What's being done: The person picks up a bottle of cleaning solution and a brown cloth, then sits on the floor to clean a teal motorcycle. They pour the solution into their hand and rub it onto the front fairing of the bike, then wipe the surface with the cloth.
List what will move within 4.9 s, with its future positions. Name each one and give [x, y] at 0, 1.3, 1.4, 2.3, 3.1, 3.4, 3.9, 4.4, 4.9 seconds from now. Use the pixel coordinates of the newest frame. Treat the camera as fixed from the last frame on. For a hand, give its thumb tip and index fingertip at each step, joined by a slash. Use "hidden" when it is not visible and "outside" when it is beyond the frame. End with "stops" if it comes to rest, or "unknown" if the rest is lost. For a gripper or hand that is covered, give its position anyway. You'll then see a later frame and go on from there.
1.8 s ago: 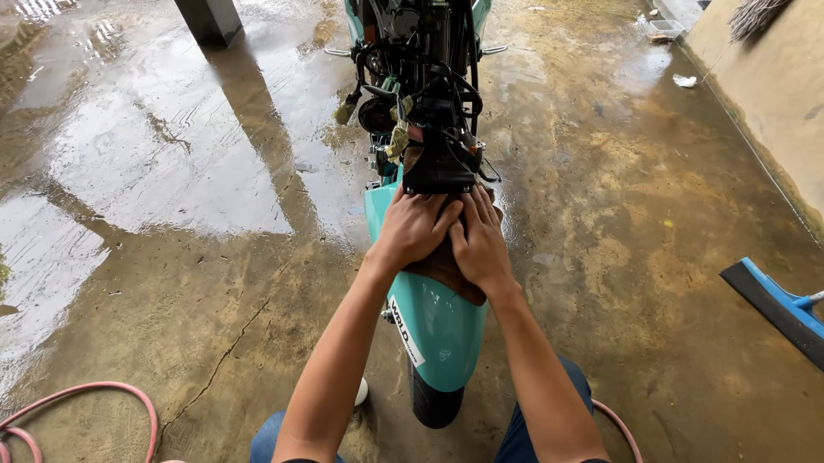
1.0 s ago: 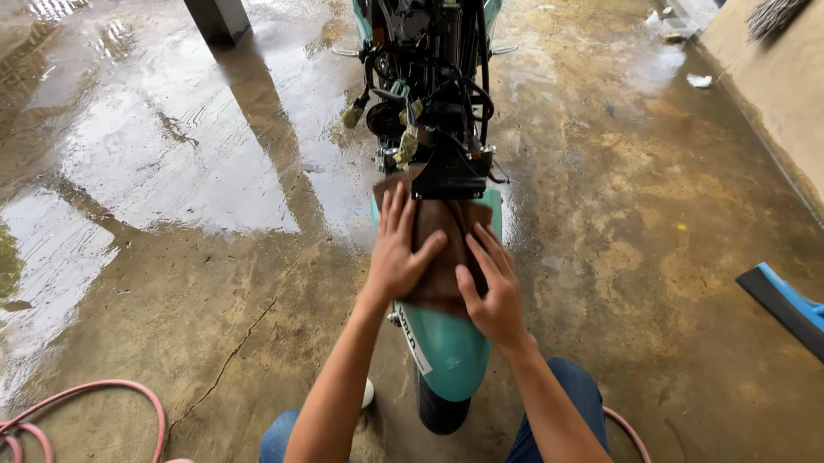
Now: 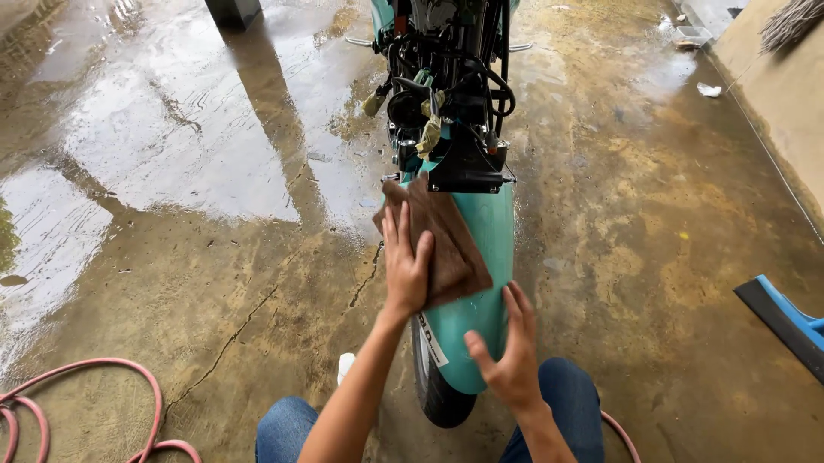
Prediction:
brown cloth: [434, 244] [424, 221] [429, 226] [470, 340] [469, 338] [431, 241] [480, 353] [438, 237] [470, 318]
left hand: [430, 236]/[405, 204] [427, 216]/[408, 184] [429, 223]/[410, 189] [485, 353]/[461, 304] [494, 356]/[479, 307] [439, 236]/[430, 199] [502, 382]/[506, 348] [446, 224]/[440, 190] [476, 324]/[483, 289]
right hand: [471, 336]/[505, 289] [523, 301]/[505, 282] [516, 291]/[507, 284] [522, 297]/[499, 288] [536, 289]/[503, 278] [538, 291]/[500, 277] [556, 292]/[508, 284] [545, 285]/[518, 256] [548, 287]/[518, 260]

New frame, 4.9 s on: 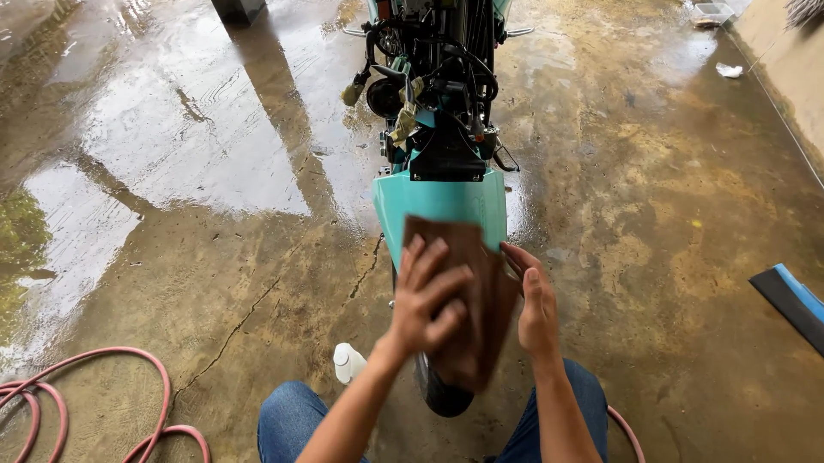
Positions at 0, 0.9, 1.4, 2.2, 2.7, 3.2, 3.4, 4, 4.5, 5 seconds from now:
brown cloth: [458, 301] [417, 212] [464, 323] [464, 329] [470, 260] [496, 206] [502, 235] [505, 200] [498, 209] [491, 294]
left hand: [465, 306]/[472, 272] [418, 197]/[413, 170] [491, 342]/[498, 306] [501, 352]/[502, 321] [478, 267]/[481, 227] [460, 269]/[471, 245] [459, 260]/[477, 244] [468, 256]/[472, 236] [465, 257]/[472, 238] [464, 261]/[468, 241]
right hand: [534, 267]/[506, 242] [521, 268]/[502, 242] [534, 265]/[504, 240] [541, 267]/[514, 244] [468, 283]/[488, 234] [477, 188]/[491, 159] [498, 216]/[507, 193] [508, 189]/[510, 165] [490, 202]/[495, 171] [481, 297]/[499, 261]

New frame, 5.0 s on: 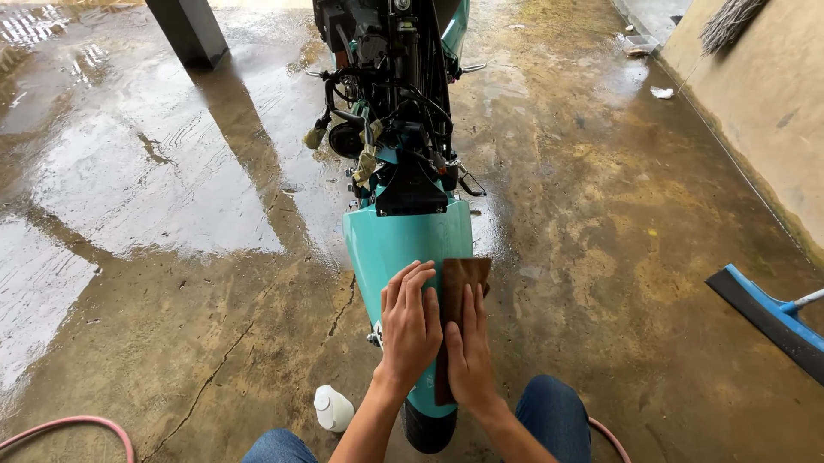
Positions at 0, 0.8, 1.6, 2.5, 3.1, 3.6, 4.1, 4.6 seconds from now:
brown cloth: [462, 322] [438, 309] [440, 275] [421, 235] [449, 236] [428, 241] [444, 237] [431, 227]
left hand: [433, 292]/[434, 273] [383, 298]/[394, 285] [406, 307]/[409, 281] [391, 283]/[386, 250] [408, 256]/[404, 226] [388, 257]/[386, 227] [388, 256]/[389, 230] [395, 250]/[394, 224]
right hand: [453, 326]/[468, 288] [398, 342]/[390, 310] [410, 289]/[407, 261] [381, 259]/[366, 228] [422, 221]/[426, 200] [391, 249]/[382, 225] [401, 240]/[404, 216] [398, 230]/[400, 220]

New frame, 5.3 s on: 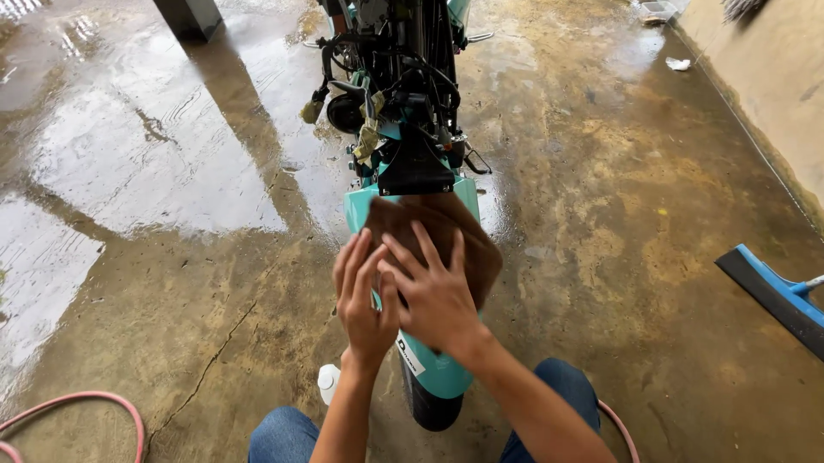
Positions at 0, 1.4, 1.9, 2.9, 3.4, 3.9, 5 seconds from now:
brown cloth: [431, 257] [455, 244] [465, 311] [465, 261] [475, 308] [484, 222] [469, 299]
left hand: [387, 270]/[384, 243] [451, 271]/[442, 234] [443, 271]/[441, 240] [437, 273]/[435, 242] [411, 276]/[432, 242] [410, 278]/[431, 243] [417, 284]/[434, 251]
right hand: [390, 291]/[381, 262] [443, 260]/[445, 224] [457, 329]/[469, 287] [446, 273]/[447, 238] [463, 317]/[475, 276] [475, 197]/[476, 170] [434, 320]/[433, 281]

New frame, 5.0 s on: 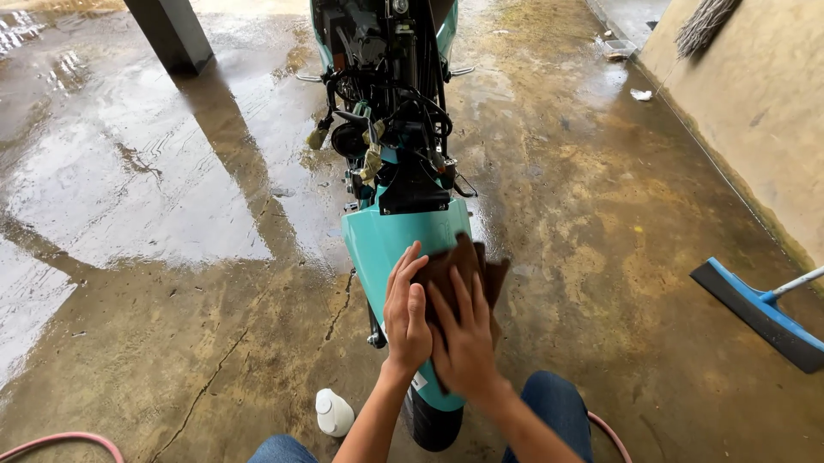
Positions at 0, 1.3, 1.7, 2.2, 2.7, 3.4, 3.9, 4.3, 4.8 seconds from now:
brown cloth: [461, 302] [454, 293] [418, 256] [434, 308] [437, 306] [410, 262] [422, 313] [378, 266] [385, 250]
left hand: [413, 284]/[429, 256] [404, 284]/[402, 257] [409, 266]/[406, 244] [417, 289]/[407, 241] [418, 282]/[433, 265] [430, 257]/[427, 224] [452, 326]/[444, 283] [382, 259]/[368, 230] [395, 239]/[394, 212]
right hand: [428, 324]/[427, 286] [418, 335]/[406, 310] [393, 300]/[379, 280] [443, 304]/[465, 274] [480, 309]/[495, 309] [454, 283]/[445, 262] [474, 286]/[460, 265] [493, 289]/[488, 278] [497, 288]/[491, 281]

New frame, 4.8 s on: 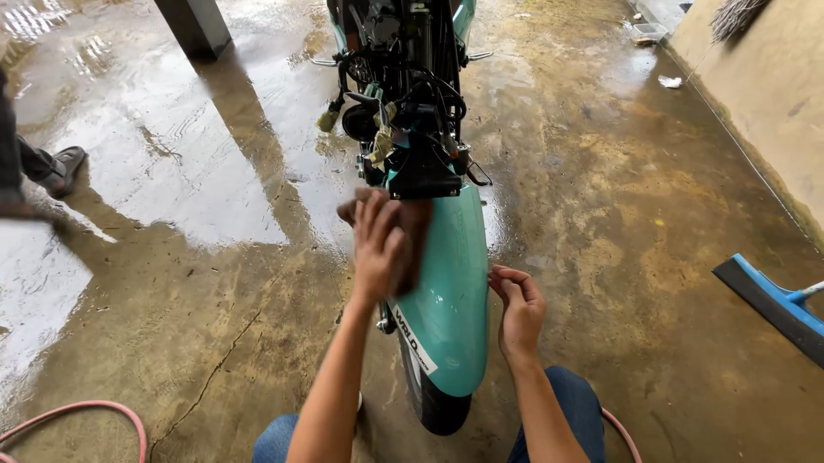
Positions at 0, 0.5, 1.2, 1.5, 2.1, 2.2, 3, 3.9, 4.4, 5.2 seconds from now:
brown cloth: [391, 242] [427, 297] [441, 352] [448, 353] [440, 326] [441, 315] [422, 288] [431, 305] [435, 272] [449, 272]
left hand: [401, 230]/[401, 203] [453, 320]/[464, 292] [486, 376]/[493, 344] [453, 356]/[457, 325] [409, 314]/[419, 311] [393, 310]/[402, 310] [336, 268]/[319, 243] [385, 316]/[371, 306] [336, 264]/[298, 192] [302, 196]/[298, 213]
right hand: [505, 281]/[500, 274] [515, 275]/[506, 267] [472, 315]/[469, 293] [471, 324]/[472, 294] [478, 307]/[471, 311] [497, 290]/[487, 294] [556, 240]/[561, 233] [483, 297]/[489, 301] [550, 234]/[565, 186] [546, 176]/[554, 183]

